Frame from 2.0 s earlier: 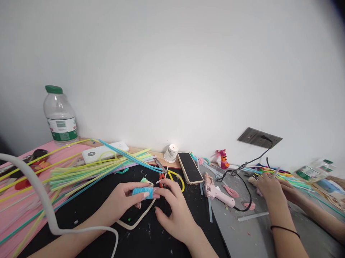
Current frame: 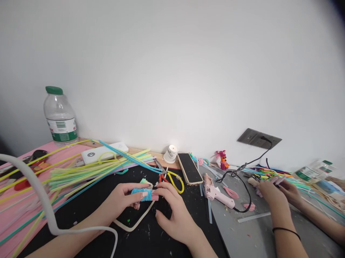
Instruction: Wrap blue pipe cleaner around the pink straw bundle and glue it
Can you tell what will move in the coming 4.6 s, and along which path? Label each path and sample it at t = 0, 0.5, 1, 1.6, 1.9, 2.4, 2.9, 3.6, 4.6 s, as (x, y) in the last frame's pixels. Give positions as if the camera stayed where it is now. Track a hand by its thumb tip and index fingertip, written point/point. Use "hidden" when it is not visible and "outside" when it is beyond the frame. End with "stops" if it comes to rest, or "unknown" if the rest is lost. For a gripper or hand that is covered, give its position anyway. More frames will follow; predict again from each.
pink straw bundle wrapped in blue pipe cleaner: (145, 195) (147, 197) (147, 197) (146, 196) (146, 196) (146, 196) (145, 197) (146, 198) (147, 202)
right hand: (161, 215)/(151, 195) (164, 211)/(155, 194) (164, 213)/(154, 195) (163, 214)/(154, 194) (163, 215)/(153, 197) (164, 214)/(154, 194) (164, 216)/(152, 196) (159, 215)/(152, 199) (160, 207)/(153, 205)

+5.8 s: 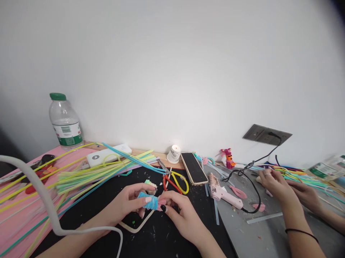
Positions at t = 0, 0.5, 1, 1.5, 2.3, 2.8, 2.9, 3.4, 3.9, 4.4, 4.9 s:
pink straw bundle wrapped in blue pipe cleaner: (151, 203) (154, 198) (158, 192) (159, 191) (161, 190) (161, 190) (161, 190) (158, 192) (158, 194) stops
left hand: (152, 197)/(155, 191) (151, 194)/(155, 189) (150, 193)/(152, 185) (150, 197)/(152, 185) (139, 180)/(141, 176) (139, 183)/(140, 174) (140, 181)/(141, 174) (138, 176)/(139, 173) (137, 176)/(138, 174) (138, 178)/(139, 168) (138, 178)/(141, 174)
right hand: (165, 207)/(157, 204) (165, 203)/(160, 198) (169, 195)/(164, 191) (169, 193)/(166, 190) (172, 192)/(167, 188) (172, 192)/(167, 189) (172, 192)/(167, 189) (169, 195)/(165, 191) (168, 197)/(164, 193) stops

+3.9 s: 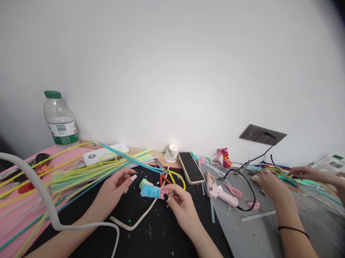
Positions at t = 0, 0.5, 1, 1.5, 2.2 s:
left hand: (133, 175)/(135, 173) (134, 177)/(136, 167) (134, 176)/(138, 172) (135, 176)/(137, 172) (129, 186)/(133, 175)

